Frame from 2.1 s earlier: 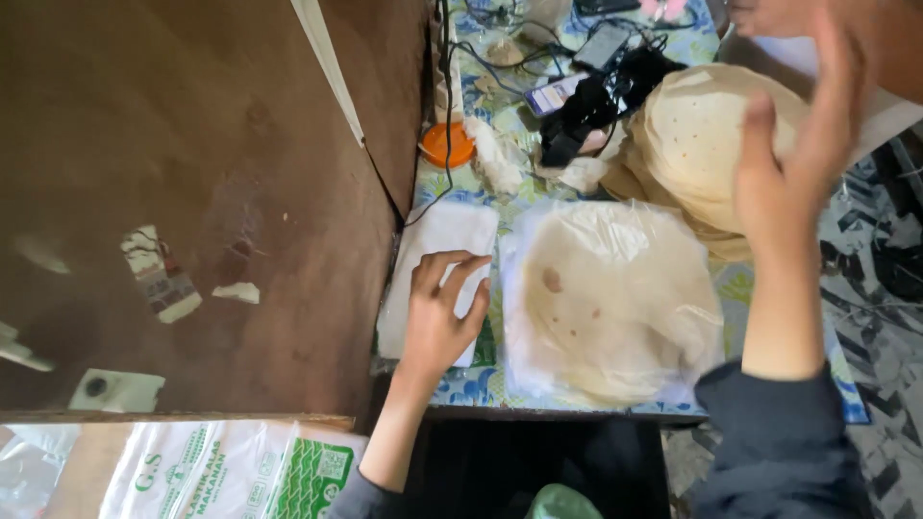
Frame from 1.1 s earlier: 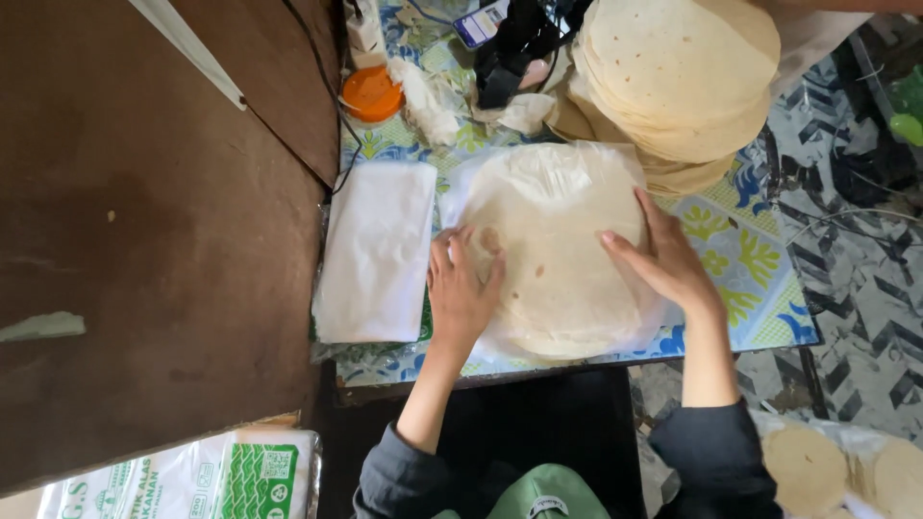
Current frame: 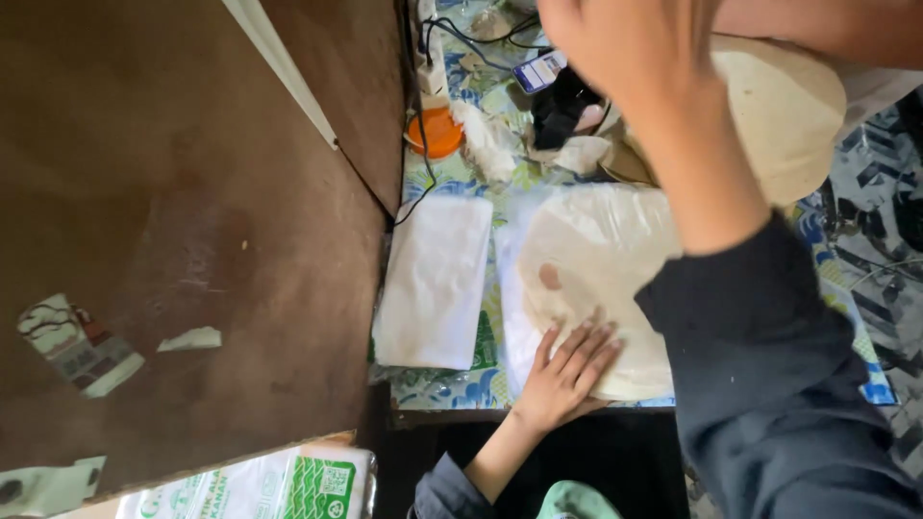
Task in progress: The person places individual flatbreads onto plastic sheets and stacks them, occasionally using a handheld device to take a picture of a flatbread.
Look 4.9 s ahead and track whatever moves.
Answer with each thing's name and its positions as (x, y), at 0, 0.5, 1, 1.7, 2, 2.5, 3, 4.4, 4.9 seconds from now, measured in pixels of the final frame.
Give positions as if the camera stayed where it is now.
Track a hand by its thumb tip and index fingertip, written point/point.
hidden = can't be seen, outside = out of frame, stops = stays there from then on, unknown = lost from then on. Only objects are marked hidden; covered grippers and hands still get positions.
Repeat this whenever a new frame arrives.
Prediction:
left hand: (606, 400)/(614, 342) (609, 403)/(616, 343) (611, 405)/(616, 346) (603, 389)/(612, 333) (596, 363)/(610, 335) (639, 428)/(619, 346) (582, 310)/(570, 275) (510, 318)/(491, 284) (538, 331)/(527, 299)

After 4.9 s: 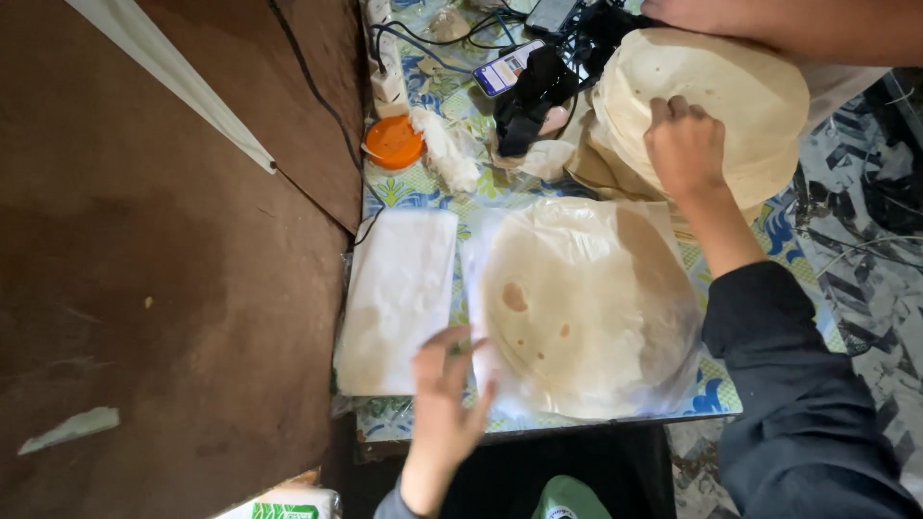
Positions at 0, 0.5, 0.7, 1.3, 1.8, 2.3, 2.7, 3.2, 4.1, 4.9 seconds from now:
clear plastic sheet: (587, 307) (587, 307) (587, 307) (587, 307) (587, 307) (587, 307) (587, 307) (577, 312) (576, 318) (573, 319)
left hand: (495, 372)/(482, 335) (563, 332)/(539, 274) (553, 325)/(523, 266) (519, 302)/(494, 257) (518, 301)/(493, 251) (527, 275)/(501, 241) (528, 283)/(496, 245) (537, 322)/(496, 243) (523, 348)/(485, 245) (512, 306)/(474, 240)
right hand: (660, 127)/(663, 122) (618, 284)/(622, 239) (617, 282)/(622, 233) (626, 280)/(638, 223) (627, 280)/(642, 220) (626, 286)/(637, 224) (625, 287)/(638, 222) (631, 295)/(646, 221) (642, 288)/(658, 211) (677, 168)/(684, 147)

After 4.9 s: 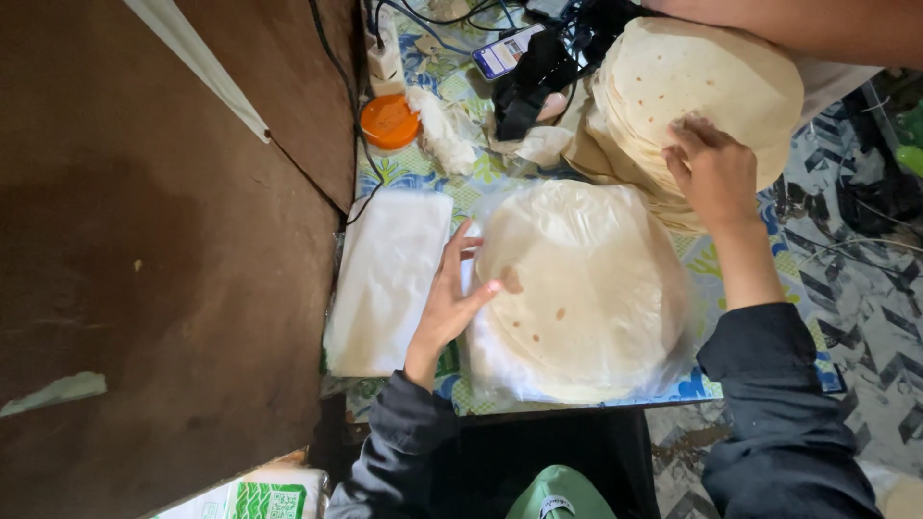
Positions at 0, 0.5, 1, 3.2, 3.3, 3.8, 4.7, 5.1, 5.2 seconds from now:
round flatbread with brown spots: (704, 89) (704, 89) (707, 81) hidden (696, 192) (604, 270) (839, 340) (833, 313) (835, 324)
left hand: (505, 287)/(468, 222) (464, 297)/(429, 235) (449, 342)/(418, 277) (486, 331)/(485, 310) (499, 337)/(501, 314) (506, 344)/(506, 312) (511, 306)/(499, 266) (518, 298)/(497, 248) (508, 296)/(490, 250)
right hand: (670, 153)/(677, 132) (668, 148)/(673, 137) (684, 137)/(691, 134) unknown

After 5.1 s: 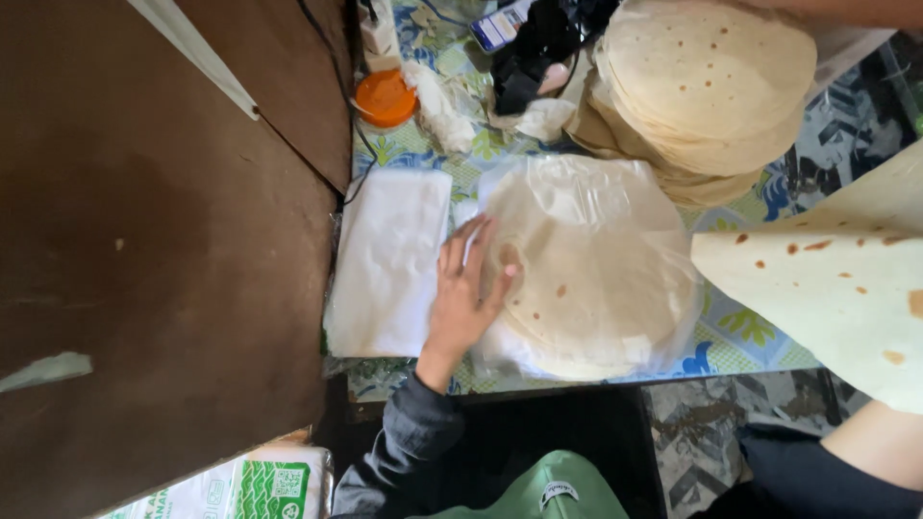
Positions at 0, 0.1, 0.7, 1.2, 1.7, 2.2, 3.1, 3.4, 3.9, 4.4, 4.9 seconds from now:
round flatbread with brown spots: (836, 281) (838, 291) (582, 270) (592, 270) (595, 269) (669, 283) (750, 282) (758, 297) (777, 304) stops
clear plastic sheet: (588, 268) (585, 265) (496, 350) (496, 350) (487, 339) (487, 261) (469, 271) (482, 273) (633, 291) (606, 245) (577, 268)
left hand: (514, 270)/(492, 219) (504, 269)/(485, 222) (497, 295)/(488, 249) (478, 279)/(478, 238) (483, 282)/(479, 237) (393, 288)/(387, 280) (357, 291)/(357, 263) (379, 290)/(359, 237) (573, 299)/(602, 245) (513, 258)/(524, 232) (486, 271)/(484, 242)
right hand: (853, 225)/(835, 212) (823, 220)/(809, 207) (678, 250)/(671, 240) (676, 256)/(671, 235) (678, 255)/(673, 238) (764, 267)/(756, 255) (855, 286)/(842, 285) (828, 311)/(820, 311) (716, 245)/(670, 237) (685, 235)/(690, 192) (672, 255)/(671, 218)

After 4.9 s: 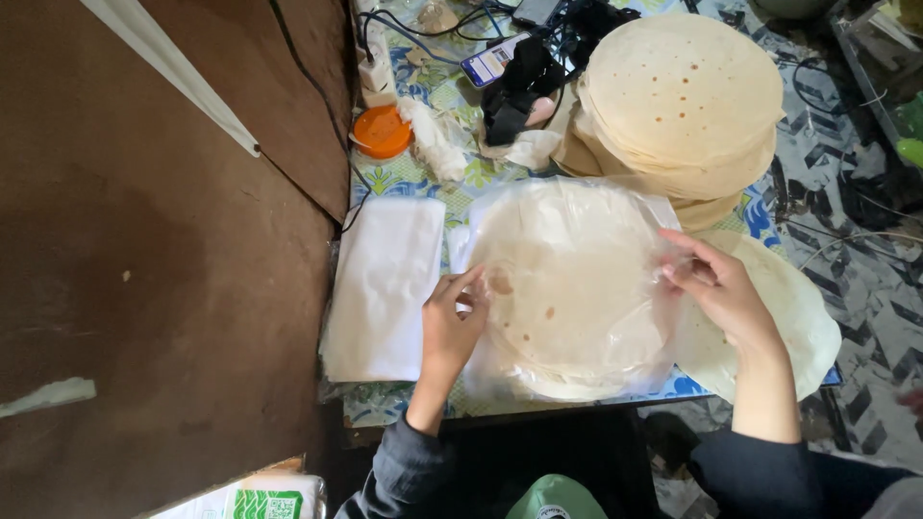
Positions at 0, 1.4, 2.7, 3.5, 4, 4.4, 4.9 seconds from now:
round flatbread with brown spots: (764, 313) (764, 313) (760, 324) hidden hidden (774, 433) (653, 316)
left hand: (486, 294)/(483, 266) (478, 333)/(473, 313) (413, 336)/(416, 319) (555, 360)/(539, 304) (669, 421)/(602, 281) (612, 392)/(617, 380) (511, 289)/(529, 292)
right hand: (666, 273)/(663, 237) (729, 298)/(737, 273) (799, 348)/(870, 361) unknown

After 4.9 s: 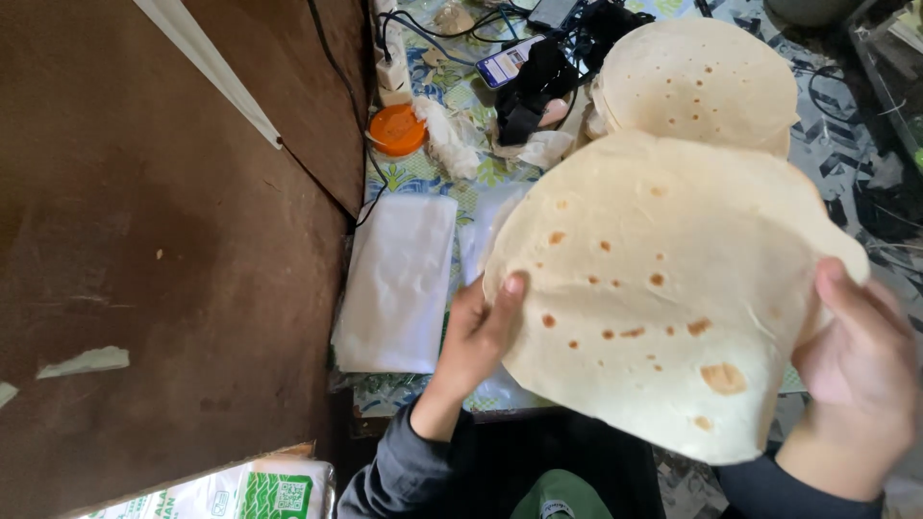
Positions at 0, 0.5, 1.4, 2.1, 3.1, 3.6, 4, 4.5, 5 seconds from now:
round flatbread with brown spots: (663, 296) (600, 277) (591, 276) stops
left hand: (519, 279)/(536, 283) (510, 251)/(500, 253) (502, 260)/(493, 256) (499, 262)/(491, 260) (493, 263)/(482, 266) (489, 265)/(478, 269) (485, 270)/(474, 270) (508, 241)/(494, 206) (504, 243)/(504, 211)
right hand: (831, 271)/(788, 235) (693, 243)/(677, 248) (670, 254)/(662, 249) (671, 246)/(666, 237) (568, 289)/(588, 226) (565, 295)/(588, 225) (565, 298)/(590, 224) (573, 281)/(600, 213) (573, 281)/(597, 214)

